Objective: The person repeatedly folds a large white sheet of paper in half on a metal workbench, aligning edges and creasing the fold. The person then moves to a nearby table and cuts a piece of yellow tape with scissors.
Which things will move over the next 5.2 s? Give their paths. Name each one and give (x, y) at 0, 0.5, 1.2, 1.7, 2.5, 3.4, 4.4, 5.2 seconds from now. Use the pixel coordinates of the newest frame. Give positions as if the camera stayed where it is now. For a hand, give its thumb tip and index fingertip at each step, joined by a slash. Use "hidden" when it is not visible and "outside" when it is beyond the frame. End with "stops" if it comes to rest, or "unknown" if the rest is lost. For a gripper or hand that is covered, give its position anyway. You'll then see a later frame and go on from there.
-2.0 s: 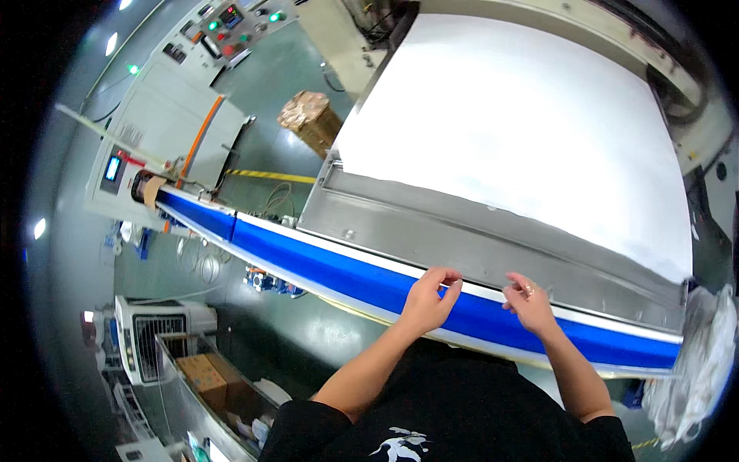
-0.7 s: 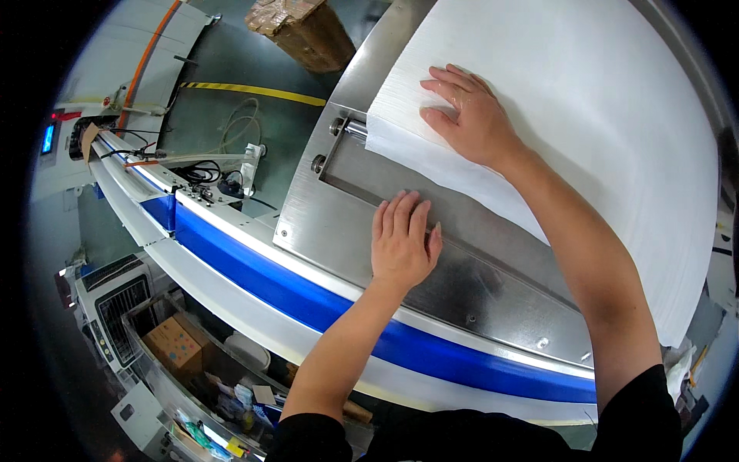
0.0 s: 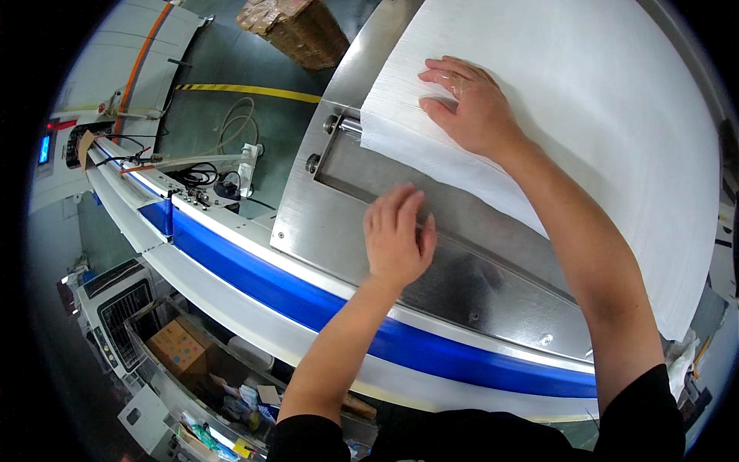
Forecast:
white pleated paper bundle: hidden (493, 171) (494, 168) (490, 170) (537, 230) (572, 283) (550, 362) (488, 378)
left hand: (425, 219)/(418, 191) (391, 143)/(396, 101) (391, 145)/(401, 118) (389, 153)/(393, 131) (355, 163)/(379, 130) (257, 131)/(256, 111) (219, 255)/(236, 240) (236, 273)/(226, 268)
right hand: (429, 100)/(428, 78) (429, 100)/(431, 76) (429, 99)/(431, 75) (431, 103)/(434, 77) (561, 247)/(573, 232) (668, 342)/(667, 332) (657, 396)/(660, 385) (624, 404)/(625, 400)

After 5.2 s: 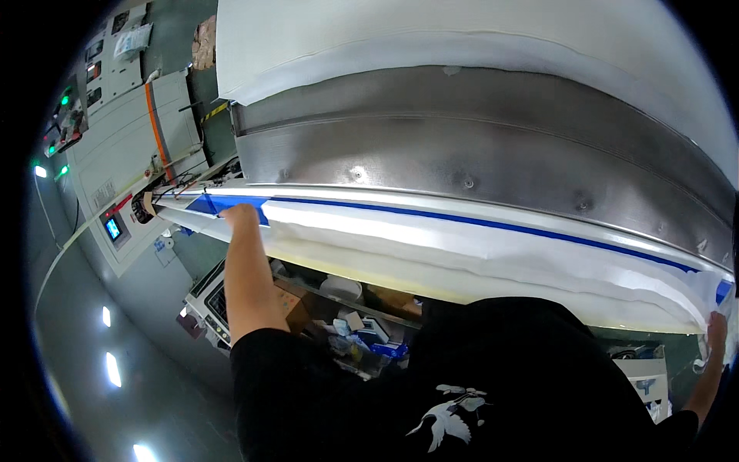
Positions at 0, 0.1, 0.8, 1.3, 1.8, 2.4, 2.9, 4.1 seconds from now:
white pleated paper bundle: (473, 254) (484, 251) (493, 243) (382, 244) (382, 244) (382, 244) (382, 244) hidden
left hand: (249, 212)/(245, 212) (252, 197)/(248, 195) (388, 154)/(389, 144) (443, 185)/(447, 173) (496, 248)/(501, 230) (501, 270)/(501, 257) (461, 298)/(476, 278) (479, 241)/(473, 227)
right hand: (711, 320)/(713, 314) (712, 330)/(712, 328) (656, 305)/(659, 279) (618, 289)/(617, 211) (526, 275)/(483, 202) (517, 293)/(479, 219) (495, 298)/(463, 273) (480, 325)/(447, 262)

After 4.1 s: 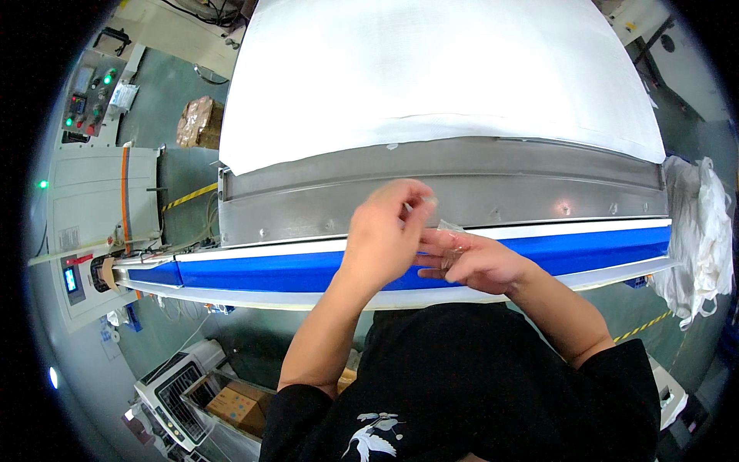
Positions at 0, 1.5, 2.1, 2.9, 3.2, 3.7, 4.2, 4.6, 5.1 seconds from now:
white pleated paper bundle: hidden hidden hidden hidden hidden (359, 147) (360, 147) (360, 145) (412, 174)
left hand: (425, 205)/(420, 199) (434, 240)/(435, 224) (314, 202)/(309, 193) (284, 191)/(273, 180) (283, 191)/(271, 178) (249, 167)/(237, 149) (249, 169)/(238, 155) (250, 168)/(242, 156) (236, 194)/(234, 175)
right hand: (444, 267)/(407, 238) (472, 190)/(399, 222) (383, 196)/(386, 214) (250, 140)/(246, 128) (251, 138)/(247, 127) (250, 136)/(247, 126) (250, 135)/(248, 125) (251, 135)/(248, 125) (348, 148)/(353, 137)

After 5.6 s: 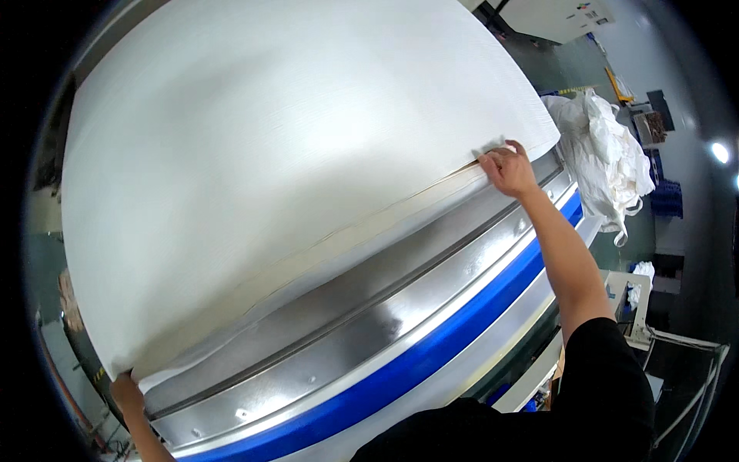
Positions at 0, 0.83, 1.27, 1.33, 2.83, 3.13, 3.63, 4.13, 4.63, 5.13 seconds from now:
white pleated paper bundle: (346, 246) (341, 278) (344, 287) (353, 300) (378, 384) (334, 398) stops
left hand: (127, 381)/(128, 373) (129, 384)/(129, 377) (120, 435)/(117, 418) (130, 444)/(128, 429) (246, 388)/(242, 381) (226, 403)/(219, 396) (182, 381)/(166, 375) (185, 378)/(168, 372) (183, 380)/(164, 372) (136, 367)/(120, 359)
right hand: (482, 160)/(484, 159) (565, 151)/(555, 140) (603, 146)/(594, 133) (607, 155)/(597, 143) (538, 292)/(522, 276) (511, 284)/(504, 267) (296, 324)/(290, 309) (119, 346)/(117, 333) (121, 341)/(119, 332) (118, 337)/(115, 326)

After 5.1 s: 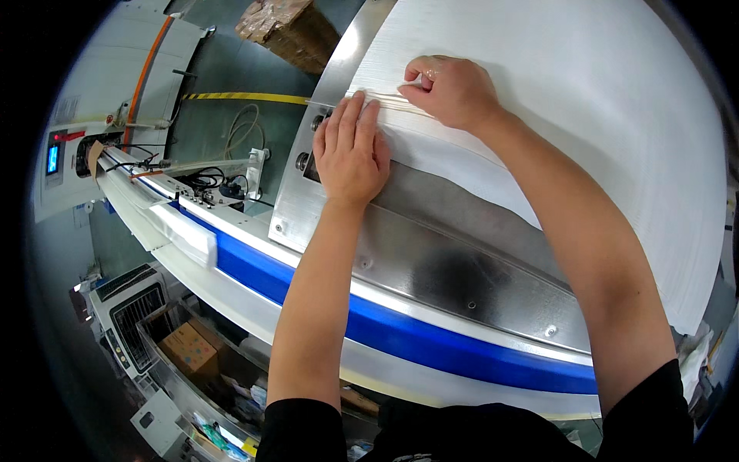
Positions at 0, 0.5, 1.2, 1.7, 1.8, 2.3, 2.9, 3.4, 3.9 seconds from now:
white pleated paper bundle: (479, 162) (504, 197) (605, 268) (593, 279) (591, 278) (617, 287) (500, 376) (436, 347) (503, 362)
left hand: (377, 133)/(373, 102) (359, 155)/(363, 132) (300, 120)/(306, 112) (265, 120)/(266, 116) (266, 126)/(272, 122) (237, 138)/(253, 124) (258, 295)/(254, 292) (253, 247)/(244, 238) (562, 320)/(564, 314)
right hand: (406, 89)/(415, 79) (425, 150)/(431, 137) (676, 310)/(670, 314) (678, 336)/(680, 325) (679, 339)/(682, 329) (695, 364)/(700, 352) (644, 404)/(643, 398) (642, 404)/(642, 402) (616, 403)/(616, 390)

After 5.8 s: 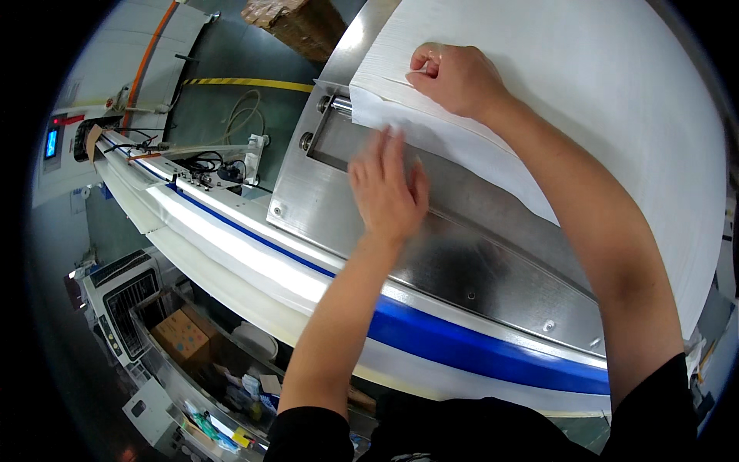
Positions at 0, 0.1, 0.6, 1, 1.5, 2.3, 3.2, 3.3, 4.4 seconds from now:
white pleated paper bundle: hidden (477, 152) (480, 148) (503, 176) (593, 246) (621, 285) (602, 341) (557, 373) (510, 359)
left hand: (415, 163)/(399, 130) (388, 122)/(377, 85) (383, 115)/(380, 84) (377, 130)/(380, 108) (334, 132)/(356, 102) (236, 103)/(238, 98) (215, 207)/(229, 196) (234, 270)/(237, 264) (546, 334)/(561, 329)
right hand: (415, 77)/(420, 70) (416, 79)/(420, 69) (416, 72)/(424, 65) (418, 94)/(425, 80) (651, 284)/(647, 288) (670, 338)/(675, 324) (670, 387)/(673, 377) (651, 400)/(650, 391) (622, 407)/(622, 395)

